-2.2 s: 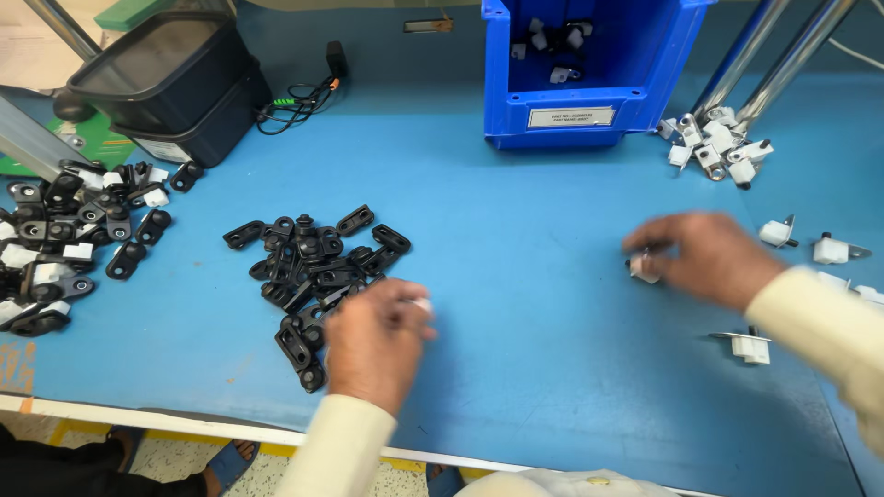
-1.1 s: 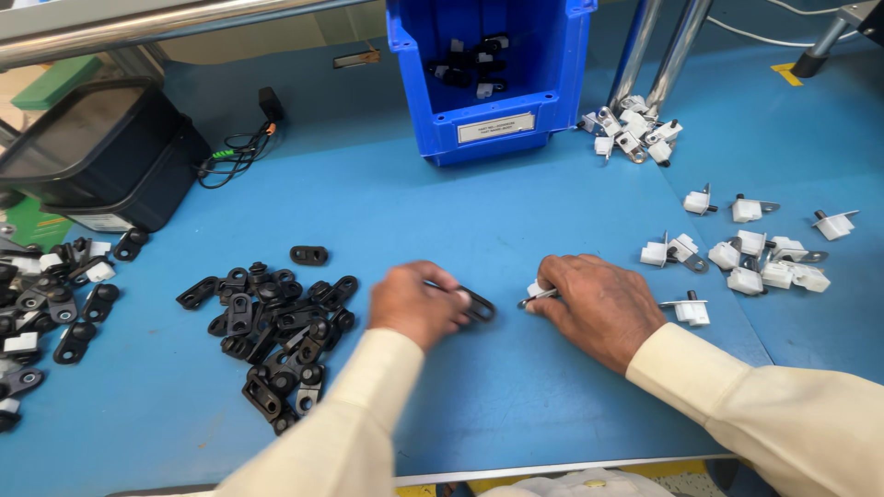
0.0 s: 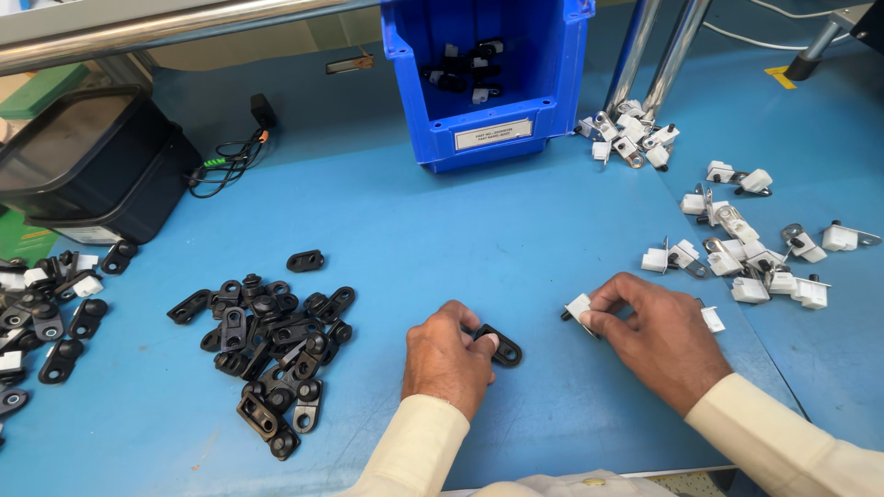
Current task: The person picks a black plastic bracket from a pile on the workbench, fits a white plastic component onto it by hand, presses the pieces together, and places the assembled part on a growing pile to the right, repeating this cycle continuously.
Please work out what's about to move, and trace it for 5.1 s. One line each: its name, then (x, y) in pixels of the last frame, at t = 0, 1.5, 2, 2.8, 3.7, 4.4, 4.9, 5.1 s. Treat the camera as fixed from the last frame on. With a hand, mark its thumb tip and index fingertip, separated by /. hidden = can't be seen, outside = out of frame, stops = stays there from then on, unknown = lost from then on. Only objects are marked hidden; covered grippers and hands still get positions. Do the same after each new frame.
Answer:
black plastic bracket: (499, 347) (557, 348) (541, 348) (540, 348) (528, 347) (532, 347) stops
white plastic component with metal tab: (579, 309) (560, 325) (547, 335) (537, 332) (527, 322) stops
left hand: (490, 339)/(475, 332) (543, 338)/(529, 348) (522, 328)/(532, 347) (520, 334)/(520, 347) (512, 329)/(518, 347) (537, 333)/(520, 349) (519, 333)/(526, 350) (529, 338)/(535, 352)
right hand: (584, 320)/(598, 317) (559, 337)/(561, 308) (552, 349)/(552, 326) (536, 342)/(529, 309) (528, 326)/(519, 311) (527, 316)/(522, 311) (523, 320)/(522, 307) (527, 313)/(530, 318)

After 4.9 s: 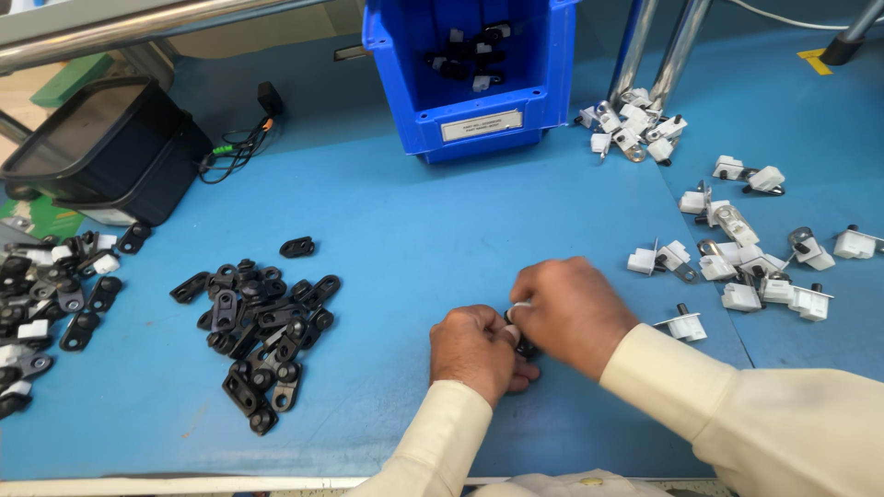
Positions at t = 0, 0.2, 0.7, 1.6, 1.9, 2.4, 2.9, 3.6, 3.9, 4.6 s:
black plastic bracket: (524, 345) (531, 343) (518, 326) (530, 329) (524, 330) (532, 320) (540, 348) (567, 310) (564, 306) (554, 310)
white plastic component with metal tab: (517, 313) (523, 316) (524, 315) (528, 326) (519, 325) (528, 319) (546, 349) (567, 308) (564, 304) (555, 310)
left hand: (512, 325)/(518, 343) (522, 330)/(528, 345) (539, 336)/(521, 345) (537, 341)/(524, 316) (528, 332)/(515, 315) (540, 323)/(523, 308) (554, 347)/(529, 325) (553, 298)/(566, 315) (557, 297)/(559, 317) (544, 310)/(559, 318)
right hand: (517, 312)/(517, 298) (522, 304)/(525, 310) (523, 306)/(526, 311) (551, 321)/(547, 333) (553, 342)/(544, 336) (563, 313)/(545, 333) (557, 340)/(561, 344) (584, 296)/(577, 327) (583, 306)/(568, 323) (575, 296)/(563, 314)

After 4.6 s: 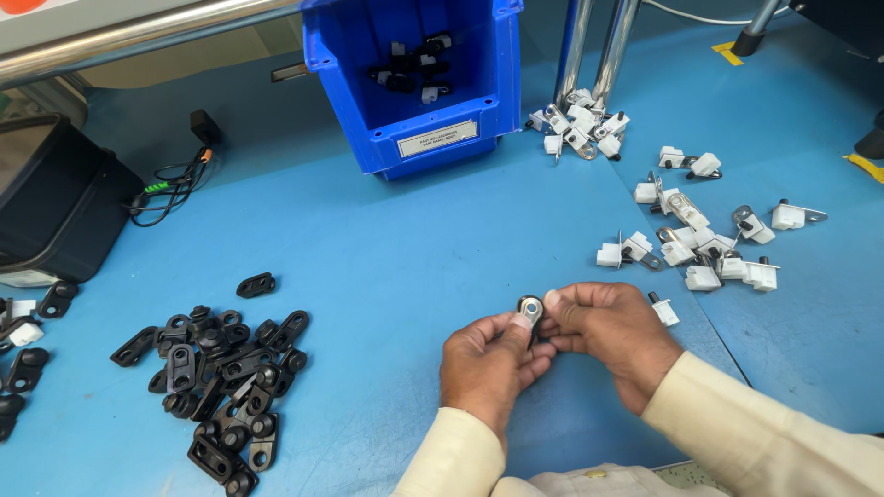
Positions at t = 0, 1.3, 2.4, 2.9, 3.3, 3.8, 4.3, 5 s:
black plastic bracket: (529, 312) (525, 323) (528, 325) (517, 343) (520, 345) (526, 345) (523, 336) (528, 325)
white plastic component with metal tab: (530, 312) (526, 322) (528, 324) (522, 343) (522, 346) (527, 346) (528, 336) (530, 323)
left hand: (520, 314)/(535, 320) (520, 320)/(531, 327) (525, 327)/(525, 335) (535, 343)/(522, 344) (545, 349)/(525, 338) (542, 346)/(530, 346) (533, 338)/(527, 341) (538, 324)/(529, 336)
right hand: (547, 295)/(537, 314) (542, 316)/(537, 320) (548, 314)/(542, 320) (527, 321)/(529, 322) (530, 317)/(533, 326) (544, 311)/(551, 319) (541, 316)/(539, 329) (546, 297)/(546, 327)

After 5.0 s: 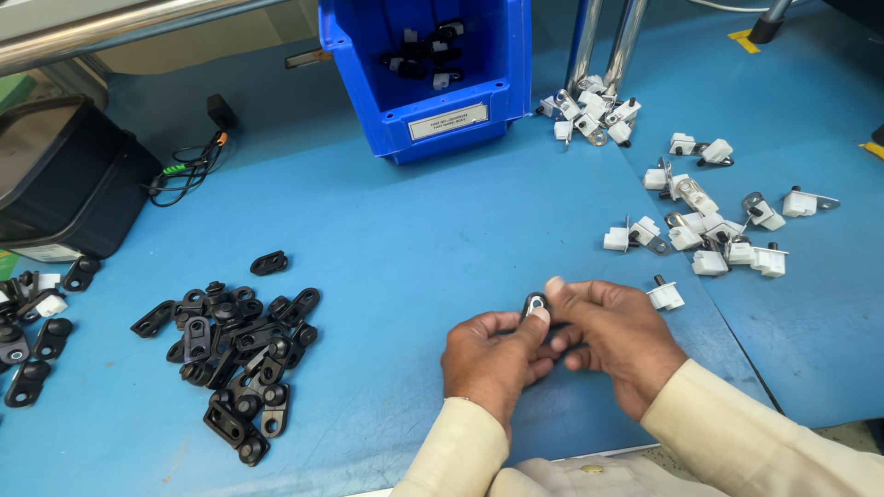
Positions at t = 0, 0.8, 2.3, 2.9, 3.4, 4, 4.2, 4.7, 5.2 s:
black plastic bracket: (535, 309) (540, 309) (423, 30) hidden hidden hidden hidden hidden hidden
white plastic component with metal tab: (536, 308) (543, 308) (418, 33) hidden hidden hidden hidden hidden hidden
black plastic bracket: (268, 264) (268, 264) hidden (292, 236) (459, 289) (488, 315) (487, 316) (550, 322) (555, 332)
white plastic component with metal tab: (664, 295) (664, 295) (664, 295) (667, 301) (592, 321) (578, 290) (579, 292) (562, 291) (554, 305)
left hand: (544, 310)/(535, 322) (541, 308)/(539, 320) (317, 278)/(319, 267) (305, 256)/(295, 236) (462, 289)/(455, 267) (511, 302)/(477, 300) (488, 309)/(477, 303) (538, 314)/(525, 316) (537, 324)/(522, 318)
right hand: (553, 284)/(552, 314) (550, 313)/(533, 287) (499, 103)/(493, 82) (677, 302)/(678, 278) (584, 337)/(589, 303) (575, 301)/(558, 264) (576, 300)/(584, 277) (563, 297)/(564, 277) (555, 317)/(556, 285)

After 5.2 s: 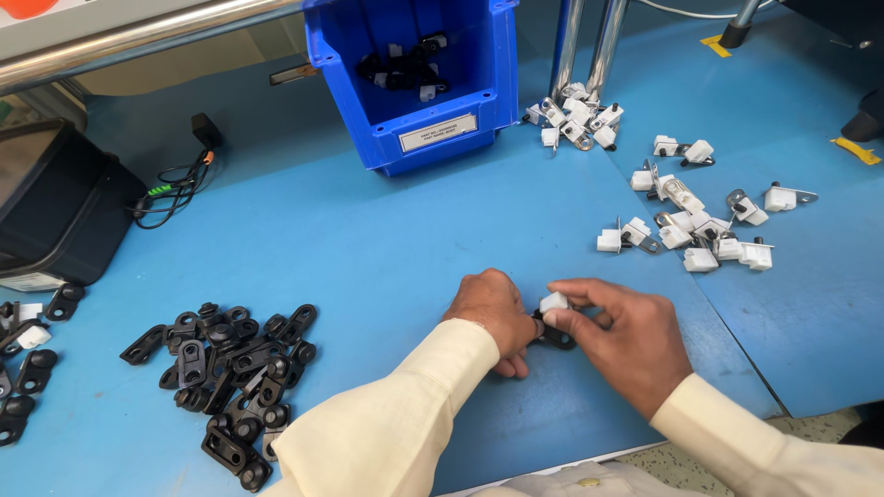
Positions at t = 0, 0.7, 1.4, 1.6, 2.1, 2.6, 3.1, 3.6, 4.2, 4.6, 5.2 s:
black plastic bracket: (555, 333) (542, 335) (534, 319) (542, 332) (541, 335) (536, 324) (525, 317) (524, 319) (524, 328) (529, 324) (523, 313)
white plastic component with metal tab: (554, 305) (547, 320) (540, 305) (539, 304) (537, 304) (537, 305) (527, 301) (520, 312) (525, 326) (525, 318) (519, 307)
left hand: (535, 326)/(520, 321) (516, 310)/(524, 325) (563, 329)/(524, 347) (544, 322)/(528, 343) (530, 319)/(531, 341) (552, 320)/(538, 343) (544, 320)/(545, 343) (528, 326)/(509, 318) (533, 341)/(525, 323) (527, 332)/(518, 315) (527, 319)/(513, 305)
right hand: (553, 318)/(551, 286) (547, 337)/(541, 313) (546, 310)/(534, 291) (539, 310)/(534, 295) (535, 308)/(536, 294) (533, 306)/(541, 313) (524, 298)/(536, 305) (532, 287)/(550, 328) (542, 319)/(548, 334) (546, 311)/(547, 337) (549, 294)/(536, 326)

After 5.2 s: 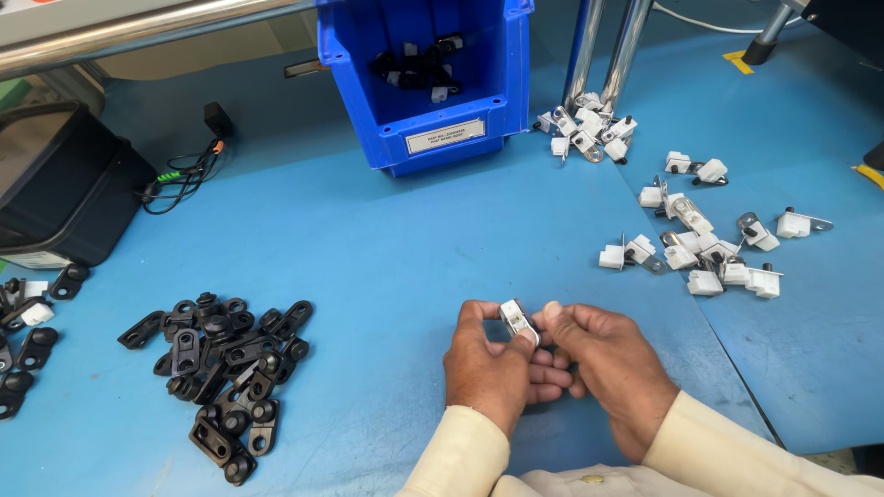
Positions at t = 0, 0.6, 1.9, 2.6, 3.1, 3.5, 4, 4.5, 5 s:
black plastic bracket: (522, 323) (519, 311) (538, 315) (542, 321) (549, 336) (553, 340) (551, 343) (548, 328) (546, 348)
white plastic component with metal tab: (517, 319) (516, 311) (538, 314) (547, 319) (556, 332) (553, 338) (552, 341) (547, 320) (541, 343)
left hand: (526, 330)/(513, 314) (530, 323)/(511, 306) (529, 316)/(528, 328) (545, 327)/(544, 328) (559, 337)/(558, 350) (550, 335)/(555, 355) (545, 331)/(552, 353) (559, 341)/(538, 314) (537, 366)/(516, 325)
right hand: (549, 305)/(534, 337) (542, 316)/(539, 339) (562, 306)/(546, 336) (574, 292)/(560, 318) (561, 302)/(561, 320) (570, 345)/(549, 320) (575, 345)/(558, 316) (568, 327)/(558, 313) (552, 339)/(543, 336)

